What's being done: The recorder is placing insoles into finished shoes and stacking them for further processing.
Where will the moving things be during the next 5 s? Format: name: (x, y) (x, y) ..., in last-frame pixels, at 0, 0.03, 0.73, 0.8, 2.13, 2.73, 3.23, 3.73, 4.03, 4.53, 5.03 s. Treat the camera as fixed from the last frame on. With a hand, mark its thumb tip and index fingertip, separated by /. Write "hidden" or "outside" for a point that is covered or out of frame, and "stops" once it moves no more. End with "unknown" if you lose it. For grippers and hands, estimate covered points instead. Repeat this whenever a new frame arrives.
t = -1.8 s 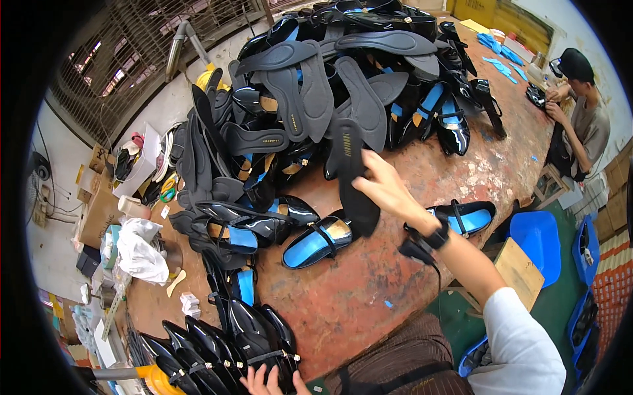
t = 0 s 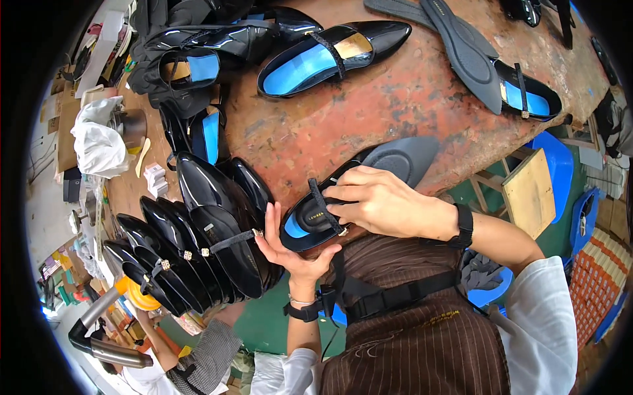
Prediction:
black patent strap shoe: (336, 202) (335, 202) (339, 203) (340, 203) (361, 160) (358, 163) (360, 158) (357, 152) (344, 167) (210, 237) (212, 222)
dark grey padded insole: (368, 181) (367, 181) (352, 197) (352, 197) (374, 194) (362, 181) (363, 170) (361, 168) (347, 189) (218, 254) hidden
dark grey padded insole: (463, 53) (463, 53) (463, 53) (463, 53) (463, 53) (463, 53) (463, 53) (463, 53) (463, 53) (451, 35) (501, 2)
left hand: (347, 245)/(251, 231) (347, 246)/(251, 233) (347, 251)/(253, 238) (347, 251)/(254, 236) (386, 241)/(379, 228) (391, 239)/(383, 217) (393, 239)/(386, 227) (391, 239)/(385, 218) (376, 253)/(365, 230) (270, 287)/(249, 281) (272, 281)/(255, 276)
right hand: (351, 225)/(339, 209) (349, 225)/(338, 210) (344, 231)/(329, 217) (345, 230)/(330, 217) (382, 216)/(366, 194) (369, 173)/(342, 149) (369, 178)/(360, 143) (352, 156)/(348, 135) (364, 171)/(347, 156) (435, 38)/(453, 28) (486, 5)/outside

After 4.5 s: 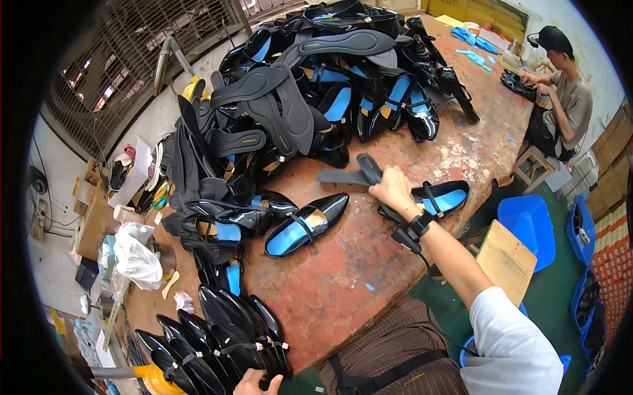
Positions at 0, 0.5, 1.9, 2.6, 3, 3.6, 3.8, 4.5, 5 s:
black patent strap shoe: (235, 341) (241, 326) stops
black patent strap shoe: hidden hidden (352, 298) (343, 305) (342, 307) (345, 307) (334, 299) (344, 279) (347, 278)
dark grey padded insole: (241, 352) hidden (247, 340) stops
dark grey padded insole: (381, 183) (404, 138) (389, 255) (356, 297) (350, 305) (347, 306) (338, 291) (347, 289) (349, 285)
left hand: (281, 375)/(264, 373) (282, 366)/(270, 362) (329, 325)/(315, 310) (347, 342)/(280, 320) (349, 346)/(280, 321) (318, 328)/(310, 325) (337, 327)/(314, 319) (378, 327)/(368, 310) (382, 328)/(375, 318)
right hand: (373, 188)/(384, 173) (396, 147)/(400, 131) (405, 266)/(396, 253) (346, 327)/(341, 321) (347, 330)/(336, 324) (352, 326)/(339, 320) (351, 302)/(339, 294) (352, 280)/(331, 265) (353, 292)/(334, 275)

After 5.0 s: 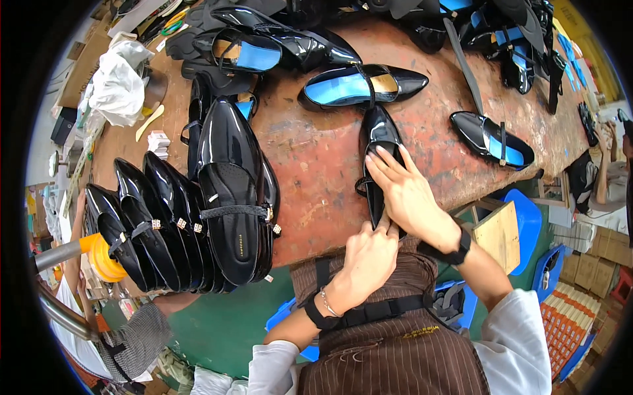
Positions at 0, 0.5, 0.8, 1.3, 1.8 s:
black patent strap shoe: (383, 170) (382, 166) (378, 170) (187, 148) (221, 180)
dark grey padded insole: (384, 180) (383, 179) (380, 186) (190, 185) (222, 205)
dark grey padded insole: (465, 66) (465, 66) (465, 66) (460, 56) (484, 55)
left hand: (392, 246)/(389, 231) (393, 244)/(392, 217) (396, 245)/(394, 216) (238, 265)/(230, 258) (264, 262)/(237, 244)
right hand: (383, 190)/(370, 159) (374, 164)/(375, 152) (368, 165)/(373, 153) (459, 71)/(469, 61) (474, 63)/(479, 44)

